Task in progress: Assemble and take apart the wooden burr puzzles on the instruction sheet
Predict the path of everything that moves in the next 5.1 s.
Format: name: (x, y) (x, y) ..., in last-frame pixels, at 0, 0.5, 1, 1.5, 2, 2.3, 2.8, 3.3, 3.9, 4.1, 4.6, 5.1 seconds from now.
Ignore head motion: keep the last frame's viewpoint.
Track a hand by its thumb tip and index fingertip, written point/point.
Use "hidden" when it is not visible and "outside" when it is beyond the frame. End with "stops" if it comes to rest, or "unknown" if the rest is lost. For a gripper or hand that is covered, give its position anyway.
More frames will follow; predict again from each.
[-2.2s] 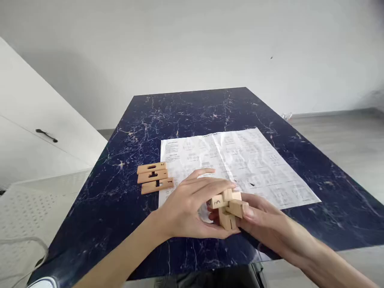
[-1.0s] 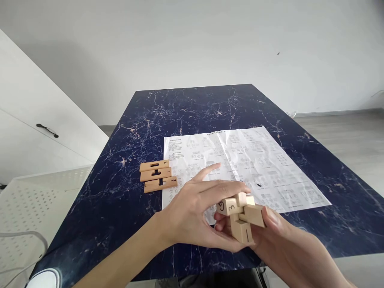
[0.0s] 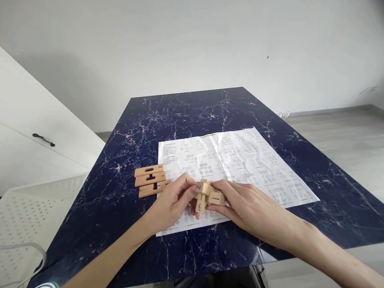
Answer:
light wooden six-piece burr puzzle: (207, 197) (210, 203) (204, 190) (201, 194) (201, 209) (202, 214) (205, 214) (290, 150) (294, 159) stops
slotted wooden plank marked 2: (149, 170) (149, 170) (149, 170) (149, 170) (149, 170) (149, 170) (149, 170) (149, 170) (149, 170) (149, 170) (148, 173) (133, 176)
slotted wooden plank marked 1: (154, 188) (154, 188) (154, 188) (154, 188) (154, 188) (154, 188) (154, 188) (154, 188) (154, 188) (154, 188) (154, 188) (156, 196)
left hand: (201, 187)/(198, 197) (202, 190)/(199, 203) (200, 179)/(196, 195) (187, 176)/(203, 185) (219, 236)/(210, 176) (220, 239)/(215, 186) (222, 237)/(218, 184) (190, 183)/(190, 169) (132, 168)/(136, 164) (138, 186)/(137, 175) (154, 179)/(145, 182) (133, 179)/(134, 180)
right hand: (210, 202)/(215, 201) (210, 209)/(226, 216) (213, 197)/(205, 184) (213, 201)/(202, 189) (218, 207)/(210, 195) (211, 203)/(218, 214) (215, 199)/(226, 217) (302, 149)/(304, 163) (309, 153)/(312, 172) (311, 159)/(320, 177) (220, 221)/(226, 228) (170, 203)/(166, 195)

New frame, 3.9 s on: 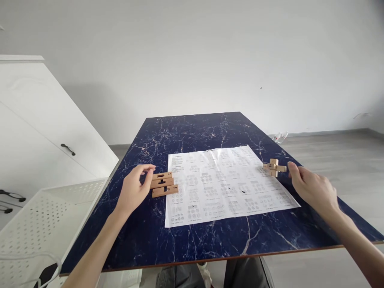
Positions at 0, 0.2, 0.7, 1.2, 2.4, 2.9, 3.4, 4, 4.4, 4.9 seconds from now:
slotted wooden plank marked 2: (161, 175) (161, 175) (162, 177) (151, 177) (167, 179) (176, 180) (178, 177) (179, 176) (190, 192) (194, 194)
slotted wooden plank marked 1: (165, 190) (165, 190) (165, 190) (166, 196) (177, 187) (185, 189) (189, 187) (190, 185) (192, 193) (194, 194)
left hand: (154, 170)/(155, 168) (156, 185)/(154, 177) (167, 181)/(159, 184) (154, 178)/(152, 180) (164, 191)/(169, 177) (174, 200)/(179, 176) (173, 187)/(173, 172) (176, 192)/(173, 196) (184, 206)/(181, 212) (187, 208)/(184, 217)
right hand: (289, 166)/(294, 182) (288, 170)/(296, 184) (218, 215)/(222, 222) (179, 200)/(176, 193) (184, 190)/(185, 200) (192, 192)/(195, 205) (187, 194)/(195, 206) (193, 191)/(196, 206) (195, 200)/(206, 215) (197, 208)/(208, 224)

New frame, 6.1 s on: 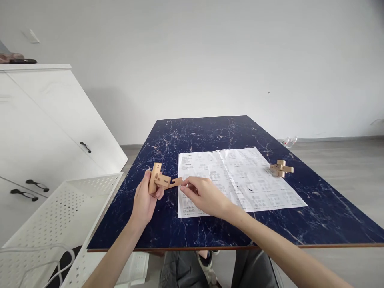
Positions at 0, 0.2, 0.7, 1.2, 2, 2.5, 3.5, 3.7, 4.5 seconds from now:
slotted wooden plank marked 2: (155, 178) (155, 178) (161, 181) (173, 197) (194, 197) (210, 203) (298, 183) stops
slotted wooden plank marked 3: (173, 183) (173, 183) (173, 183) (183, 188) (194, 201) (207, 209) (300, 184) stops
slotted wooden plank marked 1: (161, 181) (160, 183) (163, 190) (178, 203) (194, 208) (209, 213) (297, 185) stops
left hand: (152, 169)/(160, 179) (151, 169)/(161, 175) (156, 172)/(165, 180) (175, 182)/(179, 185) (191, 180)/(197, 193) (199, 180)/(206, 189) (178, 202)/(178, 208) stops
right hand: (183, 187)/(183, 192) (178, 188)/(177, 179) (180, 179)/(182, 184) (193, 180)/(194, 188) (204, 192)/(205, 196) (222, 198)/(223, 206) (314, 196)/(323, 201) (304, 211)/(304, 212) (301, 211)/(302, 213)

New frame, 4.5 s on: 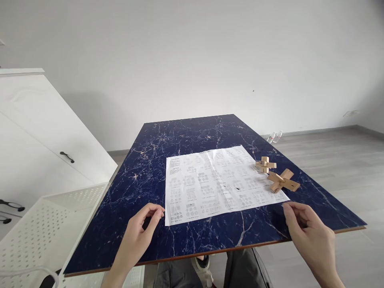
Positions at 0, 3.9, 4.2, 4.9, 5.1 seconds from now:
slotted wooden plank marked 2: (281, 180) (281, 180) (281, 180) (278, 180) (267, 177)
slotted wooden plank marked 3: (283, 182) (283, 182) (283, 182) (278, 181) (267, 178)
slotted wooden plank marked 1: (280, 182) (280, 182) (280, 182) (276, 181) (267, 179)

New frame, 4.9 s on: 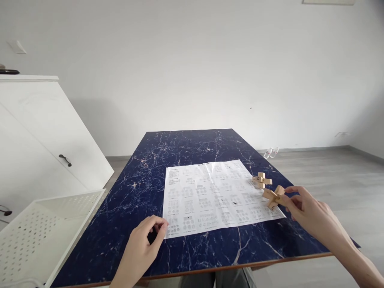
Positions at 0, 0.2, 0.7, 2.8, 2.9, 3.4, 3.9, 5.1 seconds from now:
slotted wooden plank marked 2: (276, 197) (266, 193) (227, 191) (215, 177) (216, 184) (210, 177) (204, 185) (203, 188)
slotted wooden plank marked 3: (277, 198) (266, 194) (227, 191) (215, 178) (219, 183) (210, 179) (204, 185) (202, 186)
slotted wooden plank marked 1: (275, 198) (265, 195) (227, 192) (215, 179) (215, 185) (210, 180) (204, 184) (202, 185)
left hand: (169, 225)/(167, 232) (168, 225)/(168, 233) (170, 221)/(172, 224) unknown
right hand: (281, 196)/(287, 196) (274, 193)/(277, 192) (235, 186)/(237, 186) (222, 173)/(222, 176) (222, 173)/(222, 176) (218, 176)/(217, 178) (212, 181)/(210, 183) (209, 189)/(207, 190)

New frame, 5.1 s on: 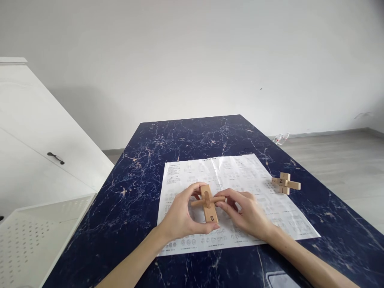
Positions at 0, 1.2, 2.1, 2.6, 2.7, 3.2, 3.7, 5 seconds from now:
slotted wooden plank marked 2: (209, 205) (206, 208) (212, 204) (210, 206) (210, 205) (211, 207) (212, 204) (214, 195)
slotted wooden plank marked 3: (208, 201) (206, 204) (213, 199) (208, 204) (208, 204) (209, 205) (208, 202) (216, 197)
slotted wooden plank marked 1: (208, 199) (205, 201) (208, 198) (209, 199) (209, 199) (212, 200) (213, 198) (213, 188)
left hand: (219, 229)/(211, 188) (216, 232)/(208, 192) (212, 210)/(213, 189) (226, 235)/(211, 185) (224, 232)/(212, 187) (227, 238)/(213, 188) (230, 242)/(210, 185) (201, 190)/(204, 181)
right hand: (218, 202)/(214, 201) (216, 207)/(214, 206) (224, 192)/(221, 200) (218, 198)/(226, 215) (218, 198)/(227, 216) (220, 199)/(231, 214) (218, 197)/(218, 212) (214, 204)/(212, 207)

